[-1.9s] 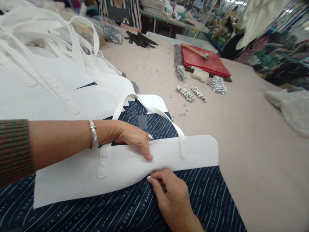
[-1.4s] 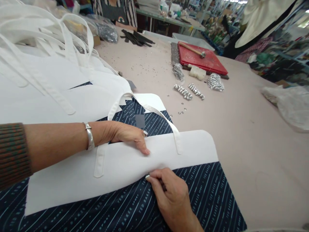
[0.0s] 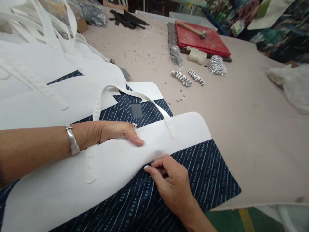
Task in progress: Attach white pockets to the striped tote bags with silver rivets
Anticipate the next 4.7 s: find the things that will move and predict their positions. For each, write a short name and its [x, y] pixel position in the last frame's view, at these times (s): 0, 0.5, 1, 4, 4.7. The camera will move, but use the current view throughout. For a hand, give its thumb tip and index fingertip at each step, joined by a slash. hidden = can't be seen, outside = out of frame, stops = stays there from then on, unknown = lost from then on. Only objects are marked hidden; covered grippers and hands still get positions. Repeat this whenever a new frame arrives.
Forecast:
navy striped tote panel with white band and handle: [135, 175] [135, 170] [134, 169] [153, 135] [145, 134]
strip of silver rivets: [135, 126] [136, 122] [135, 122] hidden [138, 179]
left hand: [144, 145]/[138, 154] [142, 145]/[142, 149] [136, 145]/[139, 150] unknown
right hand: [149, 167]/[152, 172] [149, 165]/[149, 167] [149, 166]/[146, 166] [233, 164]/[221, 155] [169, 165]/[160, 157]

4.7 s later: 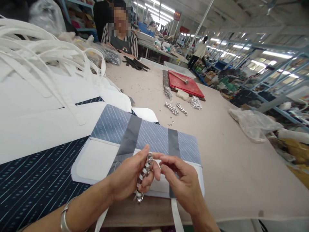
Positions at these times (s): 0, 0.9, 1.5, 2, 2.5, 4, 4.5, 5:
strip of silver rivets: [144, 175] [139, 165] [142, 165] [145, 163] [145, 173] hidden hidden [145, 172]
white-wrapped metal hand tool: [121, 91] [121, 91] [121, 91] [121, 91] hidden hidden [160, 87] [168, 158]
left hand: [150, 148]/[161, 168] [149, 144]/[156, 153] [151, 144]/[156, 157] [146, 163]/[150, 159] [139, 166]/[148, 160] unknown
right hand: [164, 167]/[158, 161] [163, 150]/[164, 154] [150, 152]/[150, 159] [157, 152]/[161, 157] [154, 156]/[154, 160] unknown

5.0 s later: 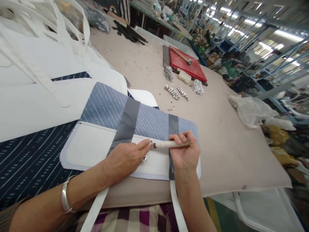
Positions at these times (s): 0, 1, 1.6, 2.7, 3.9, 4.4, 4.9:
navy striped tote panel with white band and handle: [144, 135] [144, 135] [144, 135] [144, 135] [144, 135] [175, 148] [254, 144]
strip of silver rivets: [145, 158] [146, 160] [146, 160] [148, 160] [143, 156] [142, 148] [141, 136]
white-wrapped metal hand tool: [170, 144] [165, 140] [162, 135] [133, 118] [170, 187] [270, 181] [247, 149]
small silver rivet: [152, 143] [152, 143] [152, 143] [152, 143] [152, 143] [196, 145] hidden
left hand: [141, 154]/[151, 146] [141, 156]/[151, 147] [141, 155]/[150, 148] [140, 156]/[145, 155] [136, 153]/[141, 154] unknown
right hand: [190, 131]/[188, 137] [188, 130]/[184, 134] [192, 126]/[184, 131] [128, 112]/[129, 124] [166, 187]/[165, 165] [255, 176]/[244, 159] [232, 144]/[227, 144]

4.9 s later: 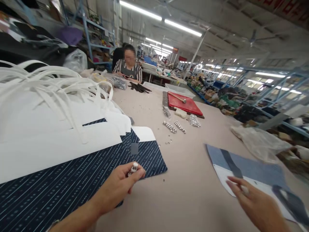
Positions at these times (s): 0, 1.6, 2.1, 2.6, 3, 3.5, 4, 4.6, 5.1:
navy striped tote panel with white band and handle: [256, 184] hidden hidden [252, 179] stops
navy striped tote panel with white band and handle: [48, 168] [48, 168] [49, 175] [76, 188] [125, 220] [124, 224] [120, 230] outside outside
strip of silver rivets: [133, 169] [38, 159] outside [16, 155] [95, 168] [124, 169] [123, 173] [123, 177] [125, 181]
white-wrapped metal hand tool: [244, 189] hidden hidden [189, 173] stops
small silver rivet: hidden [97, 158] hidden hidden hidden [138, 213] [130, 218] stops
left hand: [145, 167]/[144, 177] [37, 155]/[45, 145] outside [35, 150]/[15, 161] [105, 167]/[101, 167] [125, 181]/[125, 173] [121, 184]/[120, 179] [119, 205]/[122, 194] [118, 211]/[117, 197]
right hand: [231, 183]/[229, 184] [93, 158]/[98, 159] unknown

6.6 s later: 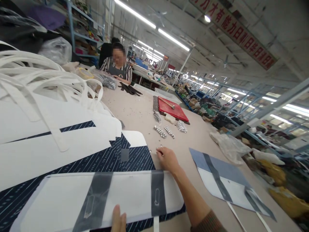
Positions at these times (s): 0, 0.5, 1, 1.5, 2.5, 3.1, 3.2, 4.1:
strip of silver rivets: hidden hidden hidden [115, 222] [121, 209] [121, 206] stops
white-wrapped metal hand tool: [179, 178] [179, 178] [179, 178] [179, 178] [179, 178] [183, 159] [171, 164] [143, 172]
right hand: [159, 152]/[156, 151] [152, 151]/[152, 152] [136, 179]/[133, 185] [134, 179]/[130, 181] [147, 167]/[147, 167] [187, 154]/[187, 151] [185, 153]/[184, 154] [163, 151]/[162, 163]

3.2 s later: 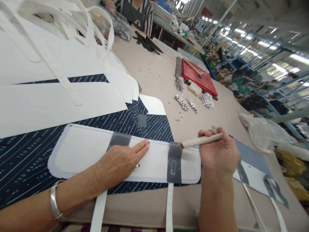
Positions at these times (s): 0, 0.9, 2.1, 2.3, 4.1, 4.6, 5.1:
navy striped tote panel with white band and handle: [134, 146] [134, 146] [134, 146] [134, 146] [169, 153] [270, 145] [265, 163]
white-wrapped metal hand tool: [200, 141] [163, 141] [144, 134] [125, 125] [223, 181] [241, 167] [249, 161]
small silver rivet: [149, 143] [149, 143] [149, 143] [149, 143] [158, 136] hidden hidden
left hand: [128, 157]/[146, 147] [133, 157]/[147, 148] [132, 155]/[142, 150] [132, 156]/[140, 152] unknown
right hand: [222, 131]/[219, 133] [188, 124]/[184, 137] [147, 124]/[149, 144] [131, 111]/[135, 134] [211, 182]/[204, 168] outside [250, 166]/[239, 160]

